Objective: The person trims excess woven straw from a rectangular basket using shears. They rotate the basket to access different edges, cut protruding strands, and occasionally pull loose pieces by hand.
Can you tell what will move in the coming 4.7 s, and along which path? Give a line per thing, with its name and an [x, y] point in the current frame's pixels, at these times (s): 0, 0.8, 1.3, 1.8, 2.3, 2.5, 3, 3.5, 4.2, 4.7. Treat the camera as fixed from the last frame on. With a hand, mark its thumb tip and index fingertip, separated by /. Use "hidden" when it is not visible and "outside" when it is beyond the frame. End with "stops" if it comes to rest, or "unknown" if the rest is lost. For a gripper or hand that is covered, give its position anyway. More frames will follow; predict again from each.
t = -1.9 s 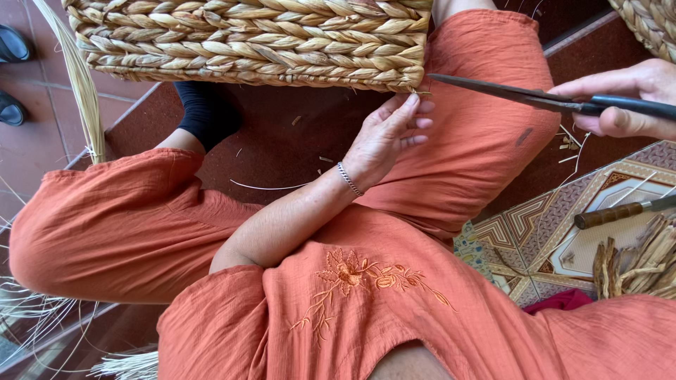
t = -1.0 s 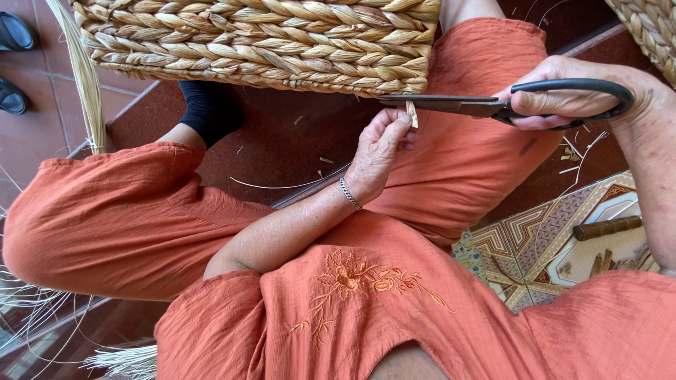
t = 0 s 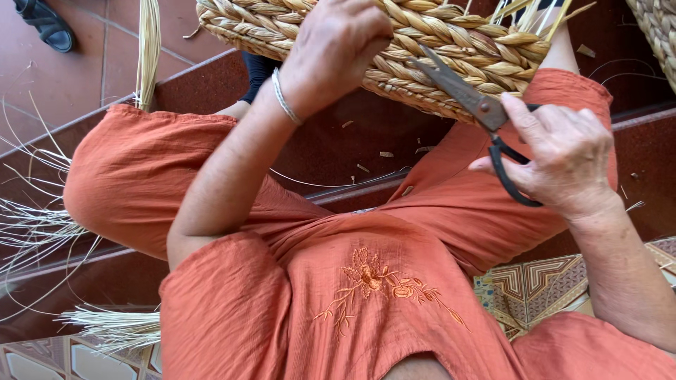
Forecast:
black-handled metal shears: [489, 114] [427, 92] [471, 97] [489, 103] [462, 103] [461, 101] [465, 97] [430, 80] [478, 72] [419, 58]
left hand: [379, 36]/[382, 33] [392, 29]/[391, 25] [328, 89]/[340, 81] [368, 48]/[375, 33] [359, 49]/[374, 23] [362, 48]/[375, 23] [356, 19]/[354, 14] [360, 19]/[356, 17] [346, 19]/[357, 11] [345, 3]/[341, 6]
right hand: [474, 161]/[507, 97] [417, 130]/[442, 70] [456, 139]/[487, 74] [470, 145]/[506, 85] [453, 140]/[475, 81] [457, 134]/[478, 78] [455, 137]/[481, 77] [425, 119]/[445, 59] [456, 111]/[500, 49] [411, 108]/[433, 38]

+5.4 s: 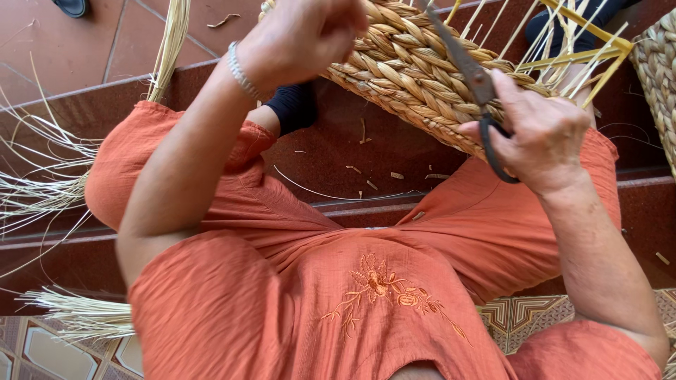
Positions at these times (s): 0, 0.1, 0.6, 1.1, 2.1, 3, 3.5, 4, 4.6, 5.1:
rectangular woven straw basket: [428, 72] [428, 72] [424, 73] [431, 69] [423, 65] [435, 66] [437, 69] [429, 76] [408, 58] [401, 56]
black-handled metal shears: [482, 89] [500, 88] [478, 104] [462, 109] [469, 95] [434, 61] [436, 69] [586, 74] [446, 111] [399, 92]
left hand: [348, 35]/[352, 39] [319, 102]/[329, 104] [346, 53]/[346, 37] [371, 44]/[377, 34] [324, 64]/[318, 63] outside outside [231, 19]/[224, 29] [293, 53]/[299, 46] [300, 51]/[307, 53]
right hand: [457, 123]/[493, 69] [474, 125]/[514, 72] [461, 144]/[494, 89] [457, 145]/[479, 94] [450, 131]/[486, 78] [428, 104]/[457, 45] [428, 107]/[455, 48] [550, 98]/[590, 58] [449, 131]/[444, 88] [406, 95]/[402, 85]

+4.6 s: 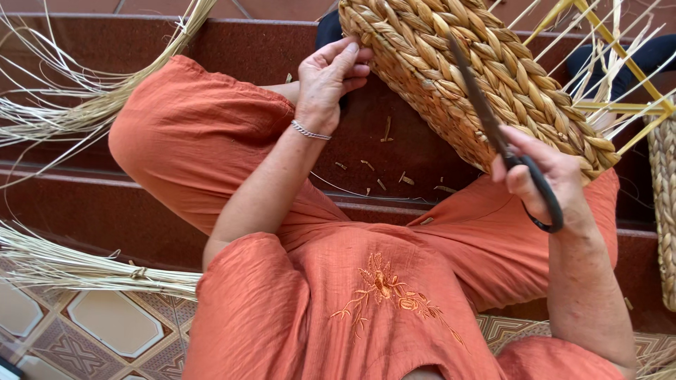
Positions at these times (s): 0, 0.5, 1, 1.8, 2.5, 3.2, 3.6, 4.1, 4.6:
rectangular woven straw basket: [475, 87] [469, 83] [468, 82] [454, 77] [446, 68] [460, 78] [480, 103] [485, 112] [484, 111]
black-handled metal shears: [504, 150] [456, 117] [452, 110] [467, 112] [442, 99] [474, 130] [635, 193] [590, 198] [592, 204]
left hand: [353, 47]/[359, 40] [360, 46]/[364, 50] [366, 49]/[369, 52] [351, 61]/[348, 52] [352, 38]/[356, 42] [331, 46]/[323, 33] [341, 23]/outside [368, 29]/[350, 5] [450, 97]/[447, 90]
right hand: [508, 171]/[503, 125] [468, 124]/[456, 110] [460, 110]/[448, 115] [466, 137]/[460, 102] [439, 106]/[434, 98] [478, 154]/[475, 114] [600, 197]/[629, 183] [555, 197]/[603, 190] [555, 197]/[603, 192]

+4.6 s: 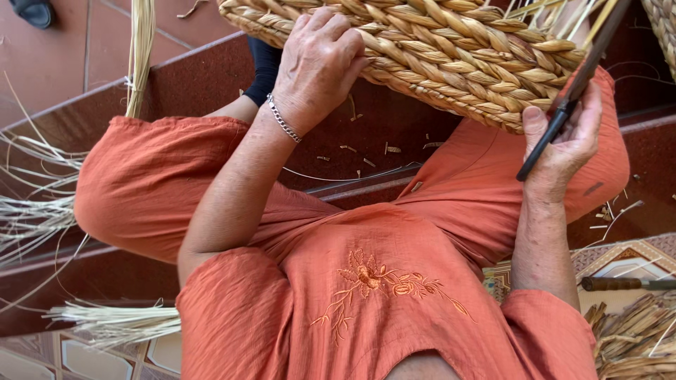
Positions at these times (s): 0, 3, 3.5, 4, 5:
rectangular woven straw basket: [407, 55] hidden hidden [425, 34] [397, 39]
black-handled metal shears: [570, 100] hidden hidden [605, 75] [538, 105]

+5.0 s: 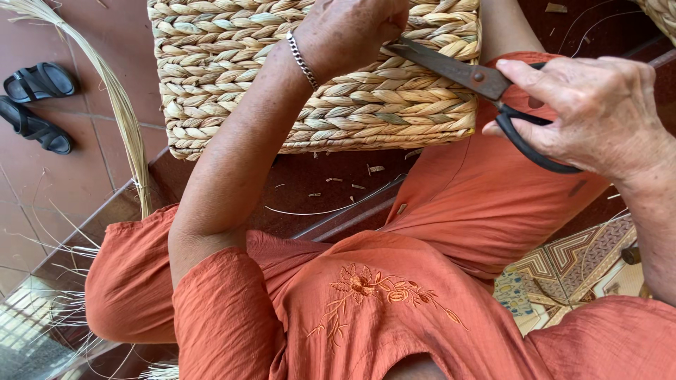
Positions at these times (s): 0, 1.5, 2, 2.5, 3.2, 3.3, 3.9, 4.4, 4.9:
rectangular woven straw basket: [317, 74] [331, 70] [341, 74] [344, 73] [348, 70] [348, 67] [354, 65] stops
black-handled metal shears: [488, 83] [478, 84] [456, 80] [414, 97] [388, 110] [370, 118] [315, 111] [316, 105] [308, 107]
left hand: [394, 27]/[391, 32] [172, 24]/outside [202, 58]/[186, 38] [185, 57]/[194, 54] [214, 65]/[212, 57] [216, 66]/[213, 58] [203, 90]/[209, 71] [237, 112]/[205, 73] [247, 119]/[207, 74]
right hand: [498, 128]/[510, 69] [464, 130]/[486, 81] [450, 120]/[464, 66] [419, 133]/[425, 81] [391, 146]/[391, 93] [375, 153]/[373, 98] [334, 136]/[317, 96] [329, 140]/[320, 89] [324, 137]/[311, 89]

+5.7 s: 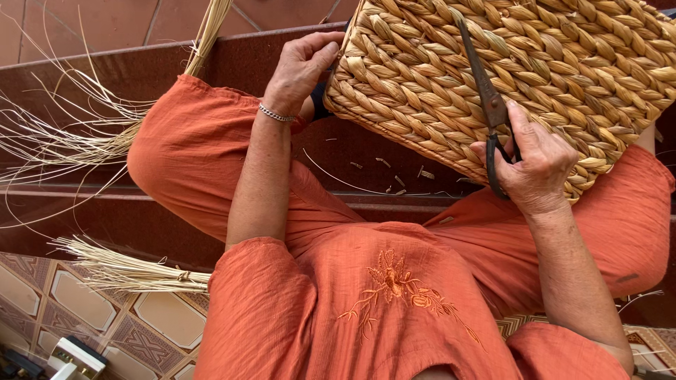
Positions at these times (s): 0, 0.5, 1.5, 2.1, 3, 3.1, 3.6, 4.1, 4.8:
rectangular woven straw basket: [496, 90] [512, 91] [519, 94] [530, 106] [519, 107] [519, 107] [517, 93] [576, 56] [513, 69]
black-handled metal shears: [495, 111] [569, 115] [634, 115] [522, 88] [615, 102] outside outside outside [670, 152]
left hand: [336, 48]/[346, 40] [348, 51]/[349, 39] outside outside outside outside outside outside [359, 49]/[358, 1]
right hand: [471, 140]/[510, 101] [548, 133]/[594, 102] [594, 137]/[644, 116] [497, 127]/[546, 82] [589, 124]/[638, 90] [648, 134]/outside outside outside [659, 145]/outside

